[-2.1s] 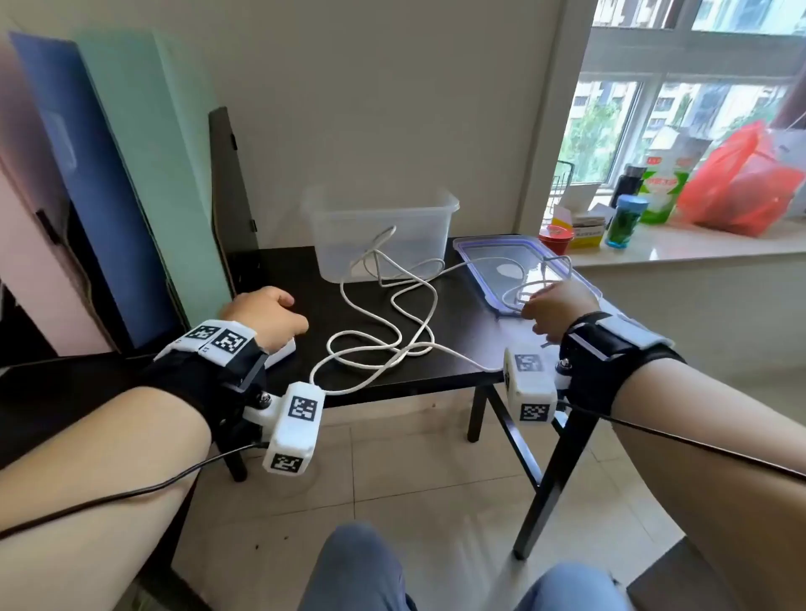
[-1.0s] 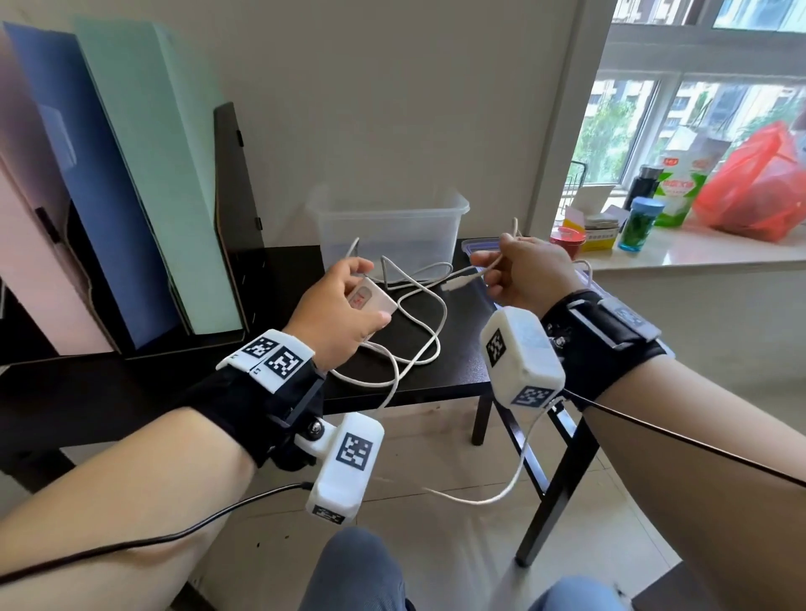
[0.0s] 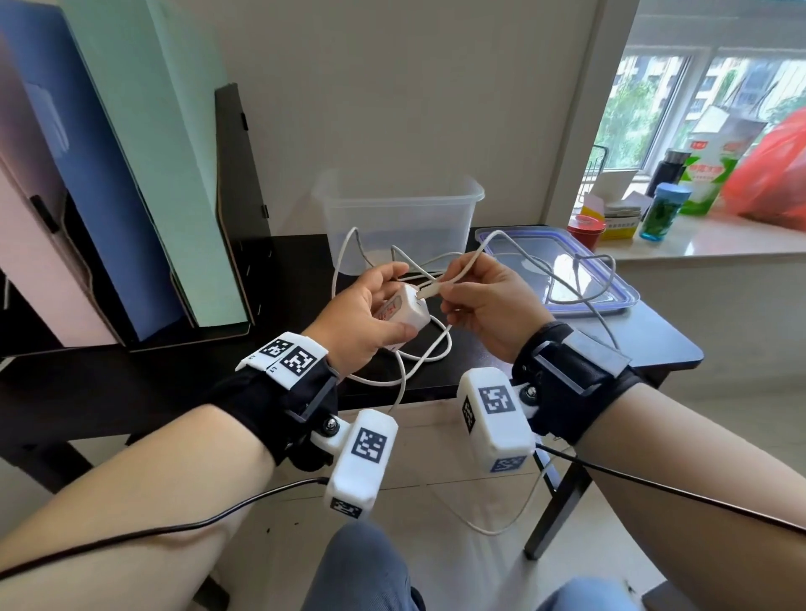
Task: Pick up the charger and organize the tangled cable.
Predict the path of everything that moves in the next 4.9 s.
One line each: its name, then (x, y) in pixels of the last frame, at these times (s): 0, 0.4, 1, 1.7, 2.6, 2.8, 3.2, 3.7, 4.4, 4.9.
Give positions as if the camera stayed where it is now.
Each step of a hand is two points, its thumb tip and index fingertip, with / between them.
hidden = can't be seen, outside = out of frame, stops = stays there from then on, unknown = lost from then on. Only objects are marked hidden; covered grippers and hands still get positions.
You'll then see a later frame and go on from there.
white charger with cable: (405, 310) (415, 324) (428, 324) (450, 335) (451, 340) (440, 326) (411, 312) (392, 308) (396, 310) (422, 307)
left hand: (415, 335)/(412, 268) (418, 345)/(423, 275) (458, 342)/(471, 299) (478, 340)/(474, 332) (480, 281)/(482, 307) (447, 256)/(454, 288) (415, 249)/(433, 248) (389, 246)/(396, 244) (458, 304)/(423, 295) (473, 312)/(471, 311)
right hand: (441, 289)/(449, 278) (440, 307)/(449, 288) (446, 307)/(450, 291) (519, 284)/(521, 295) (478, 271)/(488, 278) (476, 322)/(474, 318) (461, 364)/(463, 369) (463, 367)/(468, 371) (464, 267)/(477, 266) (457, 239)/(468, 223)

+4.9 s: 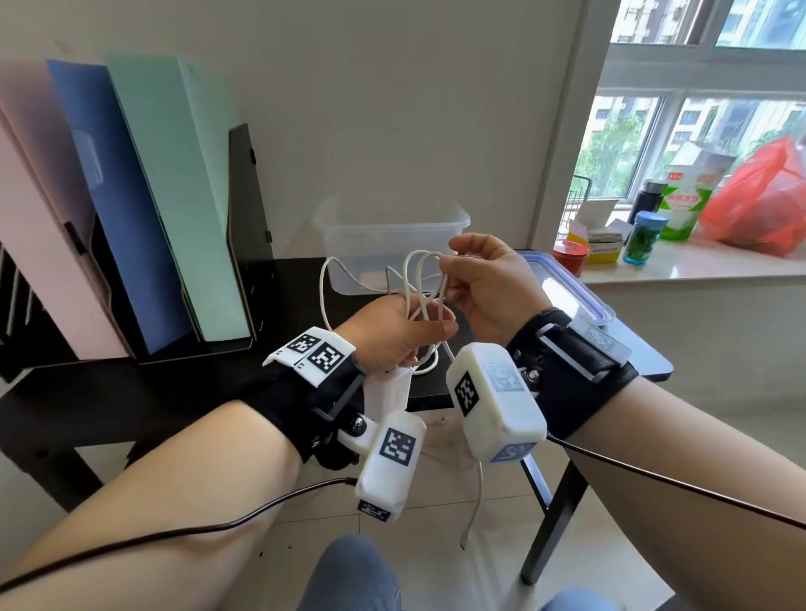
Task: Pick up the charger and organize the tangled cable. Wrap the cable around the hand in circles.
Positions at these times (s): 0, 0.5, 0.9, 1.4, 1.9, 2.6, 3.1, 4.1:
white charger with cable: (411, 321) (395, 326) (373, 313) (359, 315) (400, 314) (407, 325) (400, 326) (344, 304)
left hand: (455, 326)/(454, 325) (410, 270)/(416, 294) (357, 245)/(369, 266) (381, 263)/(373, 288) (425, 328)/(419, 322) (438, 311)/(445, 322) (425, 285)/(430, 303) (323, 210)/(336, 241)
right hand: (441, 261)/(450, 247) (436, 334)/(429, 319) (449, 388)/(448, 377) (446, 314)/(445, 313) (424, 274)/(440, 270) (441, 263)/(458, 260) (443, 275)/(445, 278) (408, 364)/(410, 364)

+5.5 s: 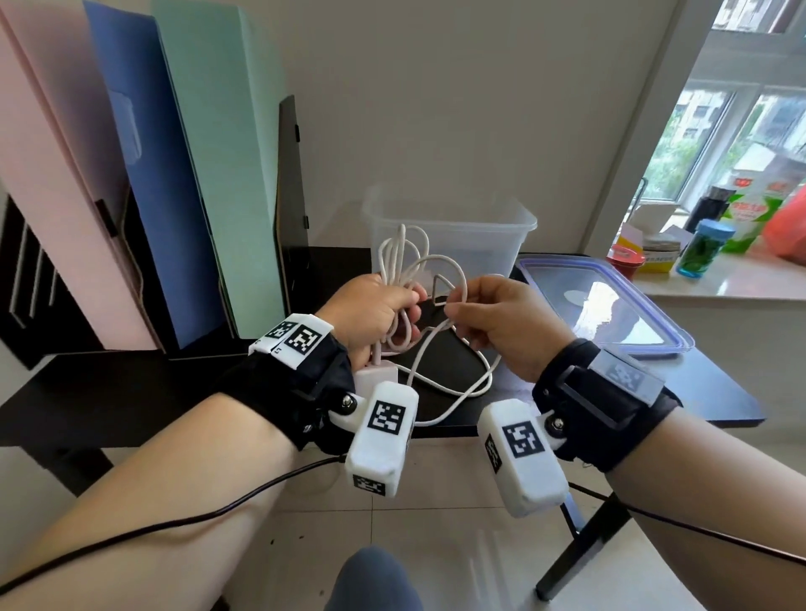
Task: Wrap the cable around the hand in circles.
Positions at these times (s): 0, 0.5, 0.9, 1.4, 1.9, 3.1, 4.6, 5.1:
white charger with cable: (393, 315) (395, 307) (391, 300) (382, 300) (365, 291) (399, 304) (395, 312) (375, 297)
left hand: (414, 295)/(423, 297) (448, 306)/(436, 306) (436, 275)/(425, 296) (392, 239)/(405, 280) (346, 198)/(367, 249) (451, 322)/(420, 303) (425, 288)/(436, 292) (406, 276)/(401, 285)
right hand: (444, 309)/(449, 305) (425, 271)/(442, 272) (429, 270)/(422, 274) (409, 347)/(409, 344) (430, 361)/(428, 361) (458, 271)/(479, 287) (440, 345)/(432, 339) (498, 296)/(500, 307)

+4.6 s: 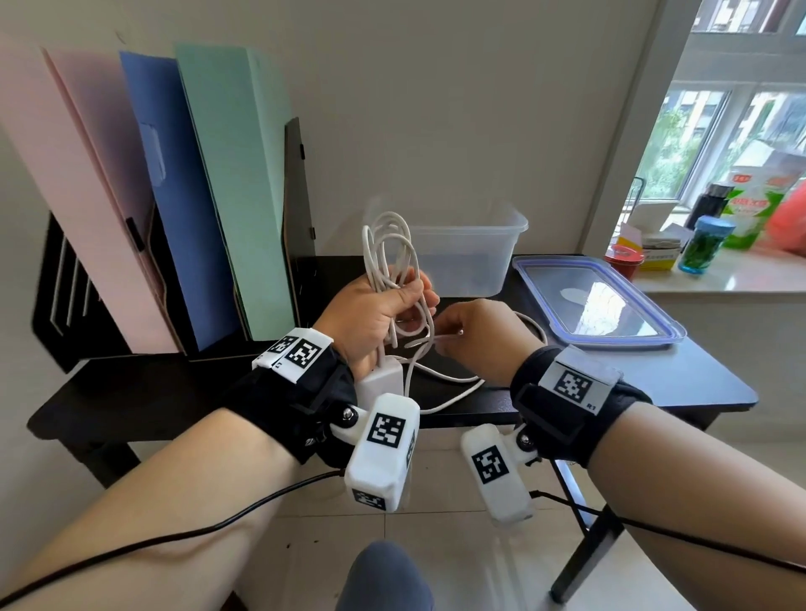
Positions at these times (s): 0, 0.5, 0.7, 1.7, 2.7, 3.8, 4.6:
white charger with cable: (393, 309) (375, 296) (368, 294) (381, 302) (382, 313) (404, 324) (397, 313)
left hand: (419, 285)/(428, 288) (401, 275)/(396, 283) (391, 273)/(390, 278) (405, 257)/(404, 276) (421, 319)/(405, 310) (434, 336)/(436, 330) (425, 305)/(428, 317)
right hand: (436, 339)/(429, 335) (491, 293)/(493, 304) (511, 292)/(508, 309) (405, 372)/(403, 372) (439, 288)/(452, 293) (434, 288)/(444, 291) (416, 343)/(424, 327)

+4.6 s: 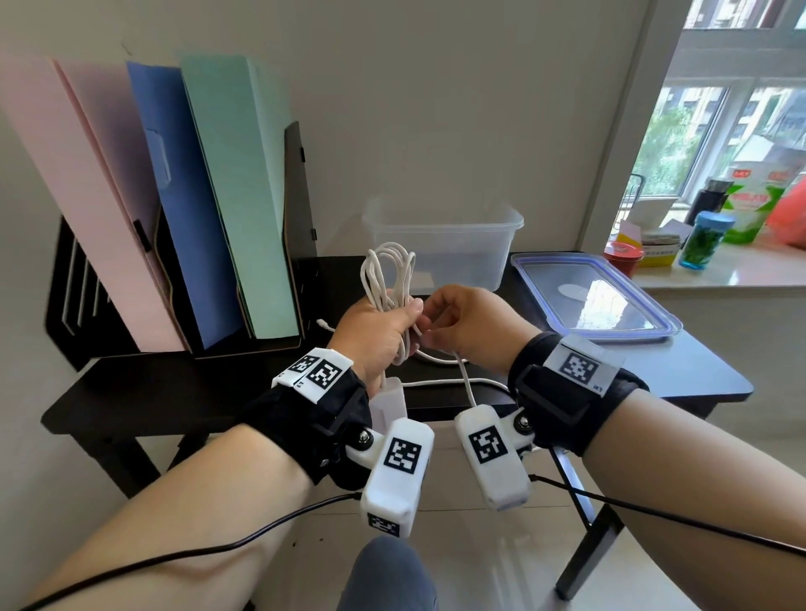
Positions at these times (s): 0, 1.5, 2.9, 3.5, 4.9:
white charger with cable: (394, 309) (382, 302) (419, 338) (415, 314) (374, 326)
left hand: (422, 300)/(424, 312) (430, 298)/(405, 300) (449, 353)/(455, 352) (438, 311)/(438, 333) (398, 311)/(395, 320)
right hand: (413, 337)/(421, 322) (451, 289)/(461, 299) (452, 299)/(454, 307) (455, 335)/(436, 321) (445, 343)/(437, 340)

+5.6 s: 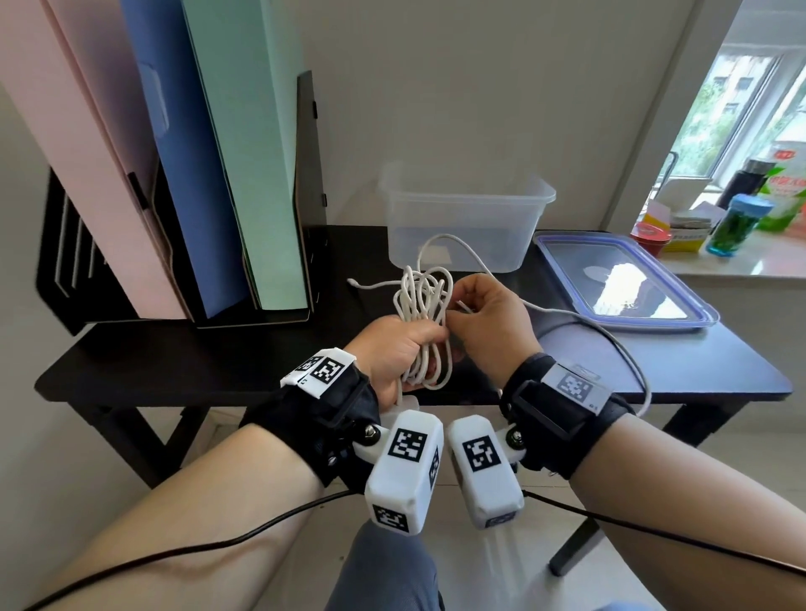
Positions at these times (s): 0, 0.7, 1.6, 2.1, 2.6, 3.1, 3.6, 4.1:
white charger with cable: (423, 321) (419, 323) (400, 313) (412, 314) (409, 309) (390, 298) (387, 293) (405, 305)
left hand: (446, 334)/(461, 336) (446, 333)/(461, 326) (425, 320)/(443, 310) (452, 323)/(457, 320) (449, 307)/(447, 304) (425, 294)/(427, 311) (420, 290)/(416, 310) (437, 307)/(434, 319)
right hand: (444, 317)/(446, 304) (470, 294)/(455, 268) (455, 287)/(464, 309) (450, 276)/(442, 305) (453, 274)/(448, 283) (503, 287)/(499, 258) (501, 296)/(498, 283) (489, 289)/(484, 294)

